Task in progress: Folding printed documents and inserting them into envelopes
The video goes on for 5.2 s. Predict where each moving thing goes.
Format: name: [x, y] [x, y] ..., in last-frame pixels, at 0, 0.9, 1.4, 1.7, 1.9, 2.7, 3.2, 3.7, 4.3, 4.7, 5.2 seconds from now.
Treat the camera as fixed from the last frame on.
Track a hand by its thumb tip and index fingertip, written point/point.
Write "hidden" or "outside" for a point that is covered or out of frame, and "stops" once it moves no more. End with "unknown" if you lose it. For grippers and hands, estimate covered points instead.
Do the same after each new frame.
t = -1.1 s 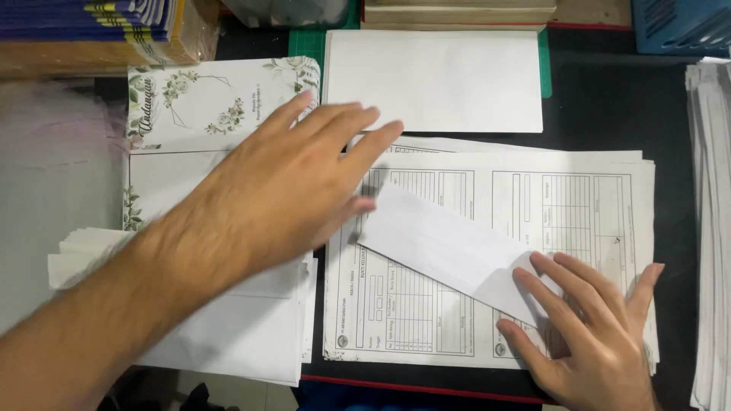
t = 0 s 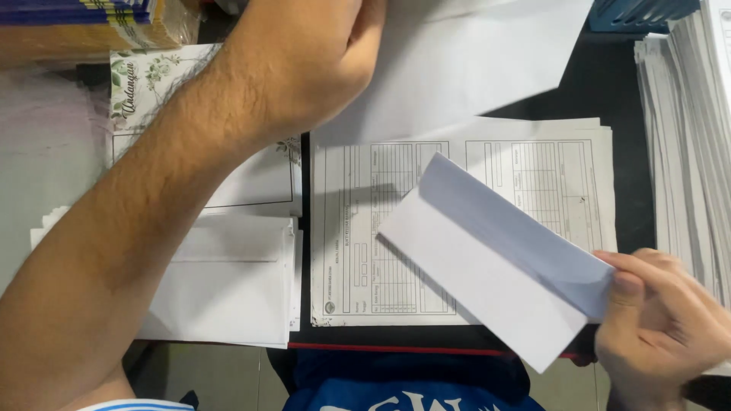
folded white paper sheet: [499, 257] [504, 296] [595, 299] [655, 253] [690, 227] [516, 222] [532, 225] [520, 228] [499, 228] [501, 219] [511, 266]
white envelope with blue-patterned flap strip: [445, 63] [422, 188] [444, 196] [449, 185] [451, 246] [440, 274] [431, 275] [430, 274] [440, 262] [442, 252] [455, 243]
left hand: outside/[344, 30] [403, 166]/[391, 158] [409, 160]/[406, 161] [412, 130]/[409, 142] [467, 190]/[450, 210] [481, 338]/[509, 251] [435, 323]/[472, 256] [454, 273]/[477, 274] [472, 257]/[489, 264] [477, 255]/[490, 259] [508, 256]/[499, 259]
right hand: [619, 263]/[606, 255] [572, 382]/[518, 303] [630, 343]/[608, 298] unknown

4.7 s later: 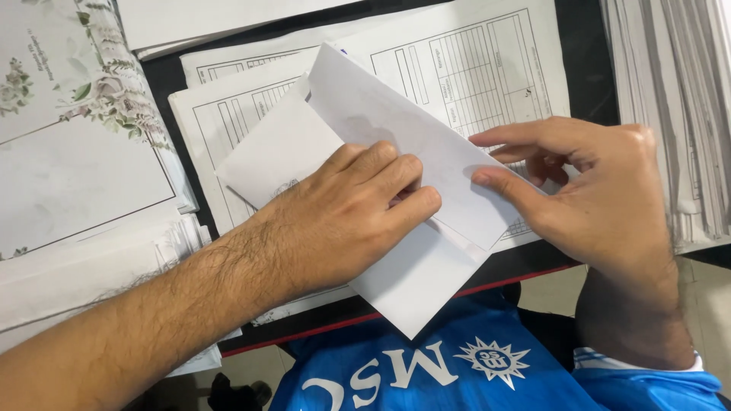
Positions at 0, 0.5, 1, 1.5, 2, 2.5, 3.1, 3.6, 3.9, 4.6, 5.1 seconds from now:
folded white paper sheet: [420, 151] [444, 204] hidden hidden hidden hidden hidden hidden hidden hidden hidden
white envelope with blue-patterned flap strip: [360, 211] [368, 198] [374, 192] [411, 176] [410, 173] [139, 288] outside outside [9, 356] [31, 326] [38, 315]
left hand: [404, 201]/[417, 203] [432, 197]/[423, 203] [413, 185]/[428, 197] [417, 142]/[439, 156] [429, 165]/[457, 175] [161, 313]/[126, 253] outside outside [2, 404]/outside [32, 308]/outside [10, 308]/outside
right hand: [471, 172]/[480, 144] [444, 208]/[447, 184] [468, 179]/[469, 146] [503, 208]/[512, 142] [533, 205]/[532, 176] [309, 353]/[302, 211] [134, 388]/[23, 352] [130, 402]/[15, 352] [145, 396]/[15, 348] [119, 387]/[43, 340] [110, 396]/[36, 317]

